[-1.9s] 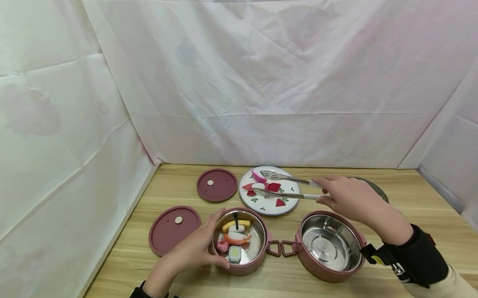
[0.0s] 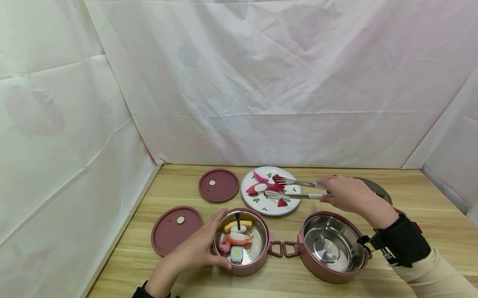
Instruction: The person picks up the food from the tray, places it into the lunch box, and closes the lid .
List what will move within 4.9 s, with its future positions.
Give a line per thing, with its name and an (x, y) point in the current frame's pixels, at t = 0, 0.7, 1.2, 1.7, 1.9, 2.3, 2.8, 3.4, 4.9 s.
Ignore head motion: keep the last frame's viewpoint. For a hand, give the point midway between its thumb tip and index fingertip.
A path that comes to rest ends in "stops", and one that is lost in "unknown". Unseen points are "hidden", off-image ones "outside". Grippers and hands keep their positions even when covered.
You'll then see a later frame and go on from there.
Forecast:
metal tongs with white grips: (308, 190) (307, 191) (308, 191) (309, 191) (309, 191) (308, 190) (307, 192) (309, 195) (316, 199)
right hand: (320, 195) (319, 197) (319, 197) (321, 195) (321, 195) (321, 194) (319, 195) (321, 198) (329, 204)

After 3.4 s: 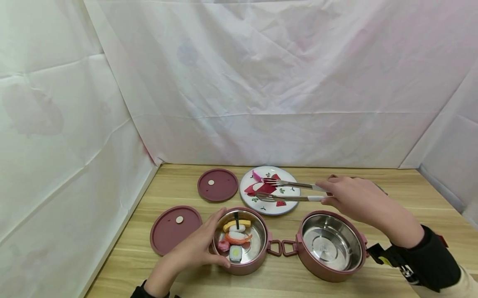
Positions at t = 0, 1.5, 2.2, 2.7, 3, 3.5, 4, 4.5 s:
metal tongs with white grips: (307, 192) (314, 197) (316, 198) (317, 199) (323, 198) (349, 205) (380, 223) (387, 245)
dark red tuna sushi: (266, 190) (272, 193) (273, 194) (274, 194) (279, 194) (298, 195) (320, 206) (326, 229)
right hand: (319, 195) (327, 201) (329, 202) (330, 204) (336, 204) (367, 212) (403, 231) (409, 254)

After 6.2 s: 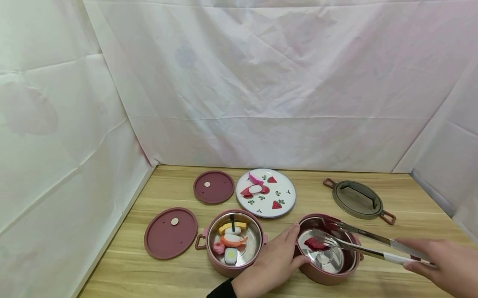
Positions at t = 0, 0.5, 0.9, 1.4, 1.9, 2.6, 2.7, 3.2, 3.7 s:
metal tongs with white grips: (382, 248) (376, 227) (344, 207) (303, 189) (293, 190) (288, 187) (288, 188) (290, 187) (302, 187)
right hand: (402, 258) (396, 235) (360, 215) (318, 194) (302, 192) (297, 189) (297, 189) (298, 189) (313, 189)

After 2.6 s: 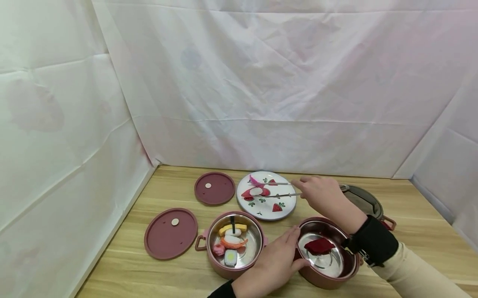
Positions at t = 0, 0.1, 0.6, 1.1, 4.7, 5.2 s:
metal tongs with white grips: (289, 190) (289, 190) (291, 190) (303, 190) hidden (380, 247)
red sushi with white rice: (256, 191) (255, 191) (256, 191) (261, 188) hidden (329, 261)
right hand: (298, 192) (298, 192) (299, 191) (314, 192) unknown

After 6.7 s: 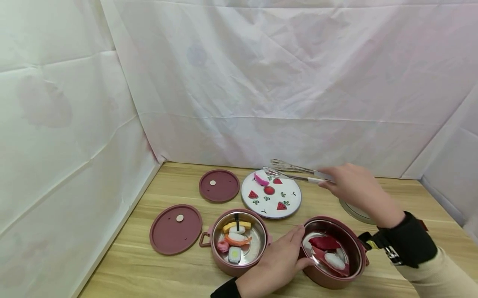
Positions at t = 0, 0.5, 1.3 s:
metal tongs with white grips: (308, 175) (297, 176) (295, 181)
right hand: (320, 180) (307, 181) (303, 186)

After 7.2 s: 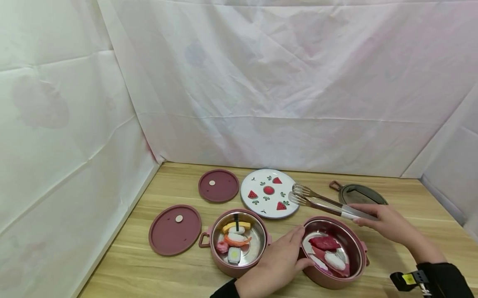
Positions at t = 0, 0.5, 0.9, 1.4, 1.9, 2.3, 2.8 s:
right hand: (353, 214) (347, 216) (347, 220) (347, 223) (346, 222) (348, 211) (342, 240)

